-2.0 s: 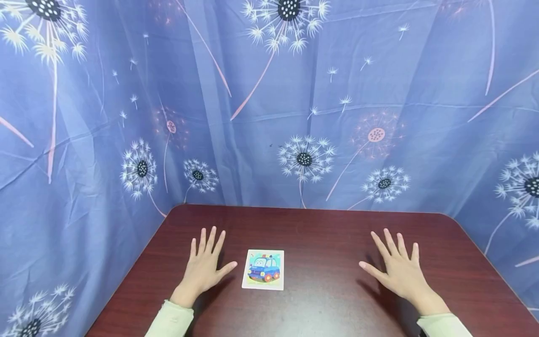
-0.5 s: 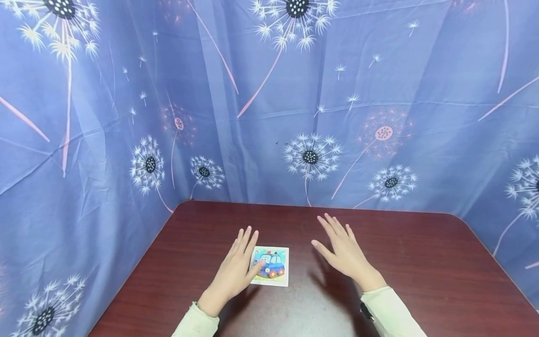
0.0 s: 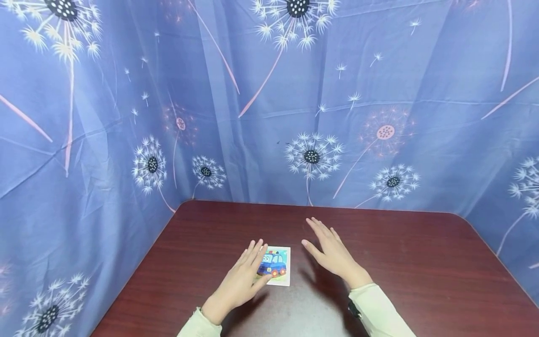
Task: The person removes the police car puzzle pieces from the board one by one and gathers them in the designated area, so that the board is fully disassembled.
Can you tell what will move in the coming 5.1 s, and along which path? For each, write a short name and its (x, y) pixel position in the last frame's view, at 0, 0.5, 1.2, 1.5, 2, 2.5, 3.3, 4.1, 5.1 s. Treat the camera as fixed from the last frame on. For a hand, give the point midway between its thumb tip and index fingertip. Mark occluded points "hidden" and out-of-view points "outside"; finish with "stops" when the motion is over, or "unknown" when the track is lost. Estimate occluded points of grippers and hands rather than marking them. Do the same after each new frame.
light blue corner puzzle piece: (262, 253) (262, 253) (262, 253) (262, 253) (263, 253) (263, 253) (264, 251) (274, 244) (299, 246)
left hand: (271, 260) (275, 275) (278, 285) stops
right hand: (307, 231) (293, 233) (272, 240) (266, 249) (267, 254) (267, 255) (267, 251) (278, 241) (304, 243)

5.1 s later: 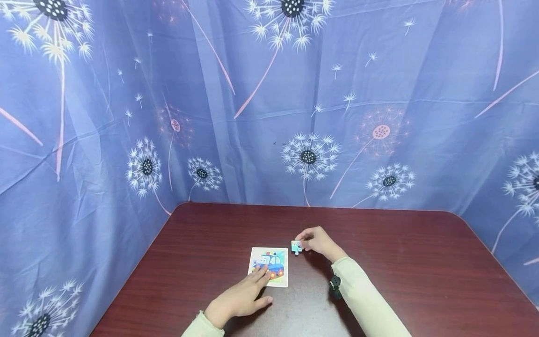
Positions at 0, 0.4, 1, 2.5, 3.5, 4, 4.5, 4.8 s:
right hand: (301, 243) (302, 245) (302, 245) (269, 254) (270, 257) (272, 255) (271, 251) (273, 249)

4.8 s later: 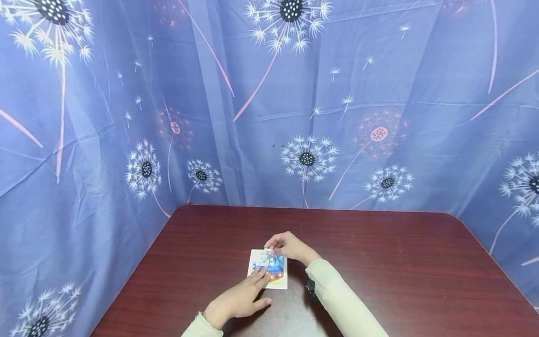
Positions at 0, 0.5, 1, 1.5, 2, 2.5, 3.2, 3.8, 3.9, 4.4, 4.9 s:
puzzle piece with red siren: (270, 252) (278, 248) (296, 246) (310, 248) (312, 251) stops
right hand: (273, 250) (281, 246) (299, 242) (312, 244) (316, 247) (316, 248) (314, 243) (295, 241) (291, 242) (278, 254) (279, 261)

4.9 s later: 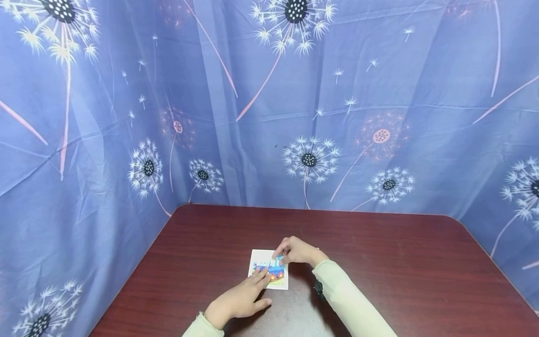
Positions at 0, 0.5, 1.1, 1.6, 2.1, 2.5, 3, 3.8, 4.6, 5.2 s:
turquoise corner puzzle piece: (280, 258) (280, 258) (280, 258) (279, 255) (279, 253) (291, 246) (307, 242) (330, 246) (331, 251) (331, 252)
right hand: (280, 261) (281, 264) (281, 263) (281, 257) (282, 254) (293, 245) (310, 241) (332, 245) (335, 252) (335, 253)

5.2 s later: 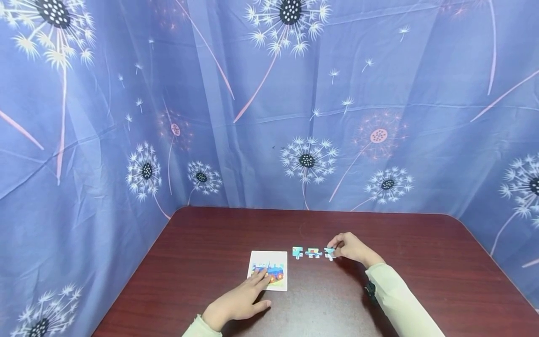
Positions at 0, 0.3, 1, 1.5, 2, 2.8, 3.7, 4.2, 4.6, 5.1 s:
puzzle piece with dark blue car hood: (257, 268) (257, 268) (257, 268) (257, 268) (257, 268) (258, 269) (258, 268) (257, 265) (268, 258) (292, 251)
right hand: (334, 253) (334, 251) (305, 240) (285, 245) (269, 254) (261, 266) (261, 266) (260, 262) (270, 257) (293, 249)

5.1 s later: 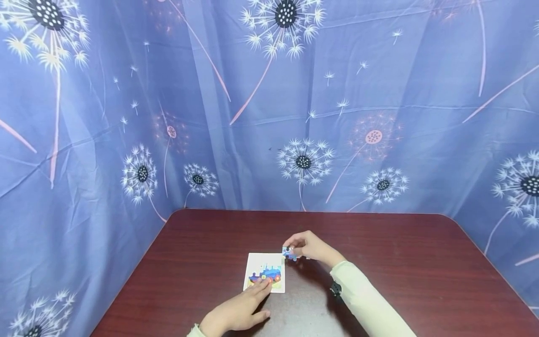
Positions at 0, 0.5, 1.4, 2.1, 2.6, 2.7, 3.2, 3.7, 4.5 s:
puzzle piece with dark blue car hood: (289, 253) (311, 248) (328, 250) (304, 255) (298, 263) (297, 265) (294, 266) (295, 269) (297, 270)
right hand: (290, 250) (314, 243) (331, 246) (310, 252) (303, 262) (302, 264) (300, 266) (302, 267) (297, 262)

